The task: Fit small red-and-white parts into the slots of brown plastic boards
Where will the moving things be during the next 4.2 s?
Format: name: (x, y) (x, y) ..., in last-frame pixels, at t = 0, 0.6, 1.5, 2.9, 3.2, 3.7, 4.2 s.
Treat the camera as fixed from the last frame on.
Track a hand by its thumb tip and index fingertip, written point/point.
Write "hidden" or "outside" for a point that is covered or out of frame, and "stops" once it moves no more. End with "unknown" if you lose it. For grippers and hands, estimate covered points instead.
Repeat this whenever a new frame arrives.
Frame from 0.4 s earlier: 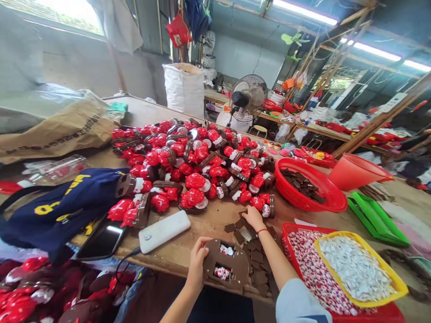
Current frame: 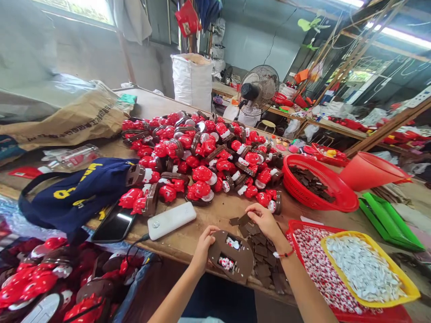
red toy with brown slotted base: (230, 256) (238, 246) (232, 261) (230, 247) (234, 245) (235, 247) (231, 251)
small white plastic spoon: (233, 242) (240, 237) hidden hidden hidden hidden hidden
small brown slot cover: (244, 219) (240, 229) (231, 247) (222, 240) (228, 238) (229, 240) (225, 247)
small brown slot cover: hidden hidden hidden (247, 217) (247, 235) (241, 260) (237, 265)
left hand: (216, 237)/(220, 233) (222, 232)/(227, 230) (227, 254)/(228, 241) (222, 244)/(219, 236) (231, 247)/(226, 235) (232, 251)/(227, 238) (230, 253)/(224, 242)
right hand: (248, 211)/(245, 211) (248, 224)/(246, 226) (237, 238)/(235, 244) (253, 215)/(250, 215) (251, 240)/(251, 245) (247, 256)/(238, 255) (240, 265)/(233, 256)

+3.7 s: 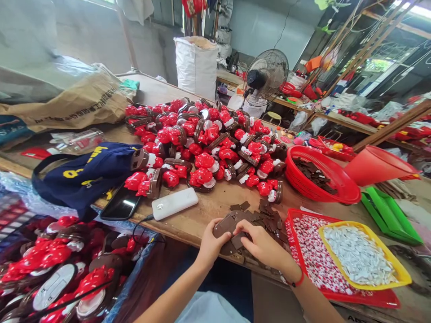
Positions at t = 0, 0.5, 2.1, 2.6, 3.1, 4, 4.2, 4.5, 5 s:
red toy with brown slotted base: (145, 183) (145, 183) (145, 183) (145, 183) (152, 182) (219, 226) (221, 227) (223, 227) (245, 239)
handful of small red-and-white parts: hidden hidden hidden hidden hidden (298, 220) (299, 221) (299, 221) (310, 222)
right hand: (244, 237)/(235, 236) (236, 245)/(230, 236) (210, 295)/(202, 288) (236, 277)/(227, 267) (264, 266)/(256, 260) (291, 212)/(290, 211) (294, 211)/(295, 207) (297, 213)/(296, 209) (314, 210)/(308, 217)

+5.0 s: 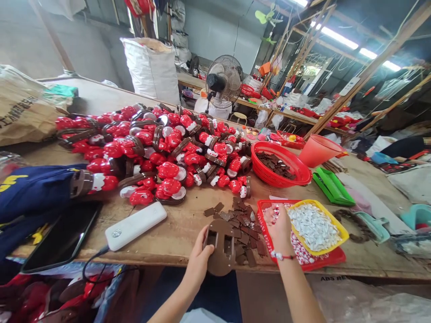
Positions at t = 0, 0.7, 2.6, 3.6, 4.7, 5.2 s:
red toy with brown slotted base: (220, 247) (222, 241) hidden (211, 222) (210, 222) (214, 223)
handful of small red-and-white parts: (274, 214) (232, 236) (209, 209) (225, 210) stops
left hand: (211, 245)/(210, 225) (221, 243)/(220, 227) unknown
right hand: (275, 202)/(271, 210) (236, 220)/(235, 230) (215, 195)/(215, 197) (228, 198)/(225, 201) stops

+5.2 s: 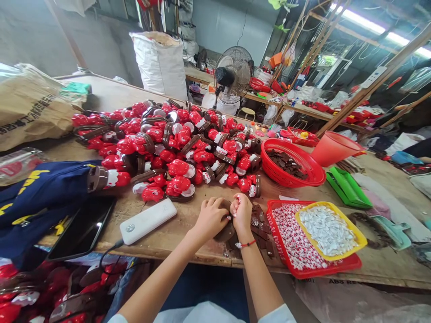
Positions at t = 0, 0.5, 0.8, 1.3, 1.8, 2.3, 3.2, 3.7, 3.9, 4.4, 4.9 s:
red toy with brown slotted base: (225, 222) (227, 221) (226, 223) (222, 220) (215, 232) (214, 232) (223, 242) (219, 241) (203, 243) (203, 245) (223, 252)
handful of small red-and-white parts: (236, 206) (238, 208) (240, 209) (287, 212) hidden hidden hidden hidden hidden hidden hidden
small white plastic spoon: hidden hidden hidden hidden hidden (298, 218) (228, 237) (224, 235) (211, 235) (210, 237) (232, 249)
small brown slot cover: hidden hidden hidden hidden hidden hidden hidden hidden hidden (225, 210) (225, 230)
left hand: (226, 216)/(227, 215) (219, 221)/(224, 211) (217, 223)/(224, 211) (213, 221)/(219, 209) (208, 229)/(211, 217) (208, 229)/(210, 217) (213, 245)/(215, 231) (209, 245)/(209, 230) (195, 248)/(195, 233) (193, 249)/(196, 233) (213, 248)/(221, 234)
right hand: (238, 196)/(236, 198) (239, 198)/(237, 202) (240, 199)/(239, 205) (284, 206)/(283, 213) (299, 216)/(293, 214) (302, 221)/(299, 224) (230, 231)/(229, 235) (238, 228)/(236, 230) (240, 213)/(238, 214) (228, 216)/(225, 214) (228, 221)/(225, 218)

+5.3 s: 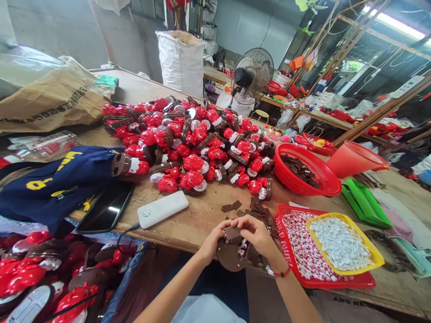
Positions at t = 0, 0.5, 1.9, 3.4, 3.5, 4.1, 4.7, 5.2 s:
red toy with brown slotted base: (232, 249) (241, 246) (230, 239) (218, 236) (219, 236) (221, 238) stops
small white plastic spoon: hidden hidden (236, 228) (224, 230) (225, 230) hidden hidden hidden
small brown slot cover: (232, 232) (240, 230) (224, 240) (209, 233) (210, 232) (212, 234) stops
small brown slot cover: hidden hidden hidden (230, 220) (227, 221) (228, 233) (232, 236) (231, 232)
left hand: (225, 234)/(236, 224) (231, 242)/(233, 222) (220, 232)/(221, 223) (209, 239)/(213, 222) (210, 239)/(214, 223) (213, 240)/(218, 225) stops
right hand: (241, 231)/(239, 230) (245, 232)/(244, 230) (228, 264)/(224, 247) (235, 218)/(234, 216) (232, 222)/(231, 221) (232, 238)/(227, 240) (232, 251)/(227, 229) (230, 239)/(227, 226)

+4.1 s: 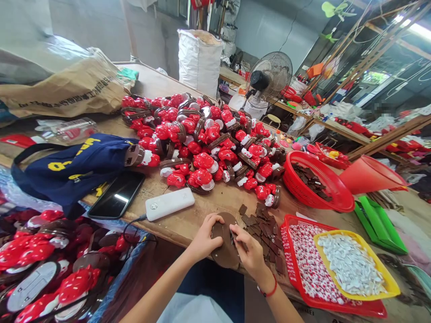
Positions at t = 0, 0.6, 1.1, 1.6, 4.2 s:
red toy with brown slotted base: (226, 240) (228, 243) (227, 240) (197, 292) hidden
small brown slot cover: (218, 234) (219, 237) (219, 234) (185, 283) hidden
small brown slot cover: (233, 235) (238, 239) (237, 235) (207, 278) hidden
left hand: (218, 240)/(224, 226) (219, 244)/(226, 228) (219, 241)/(224, 226) (180, 285)/(189, 268) (177, 166)/(168, 153)
right hand: (237, 241)/(232, 243) (236, 254)/(233, 231) (235, 242)/(233, 229) (240, 259)/(232, 248) (260, 274)/(250, 264)

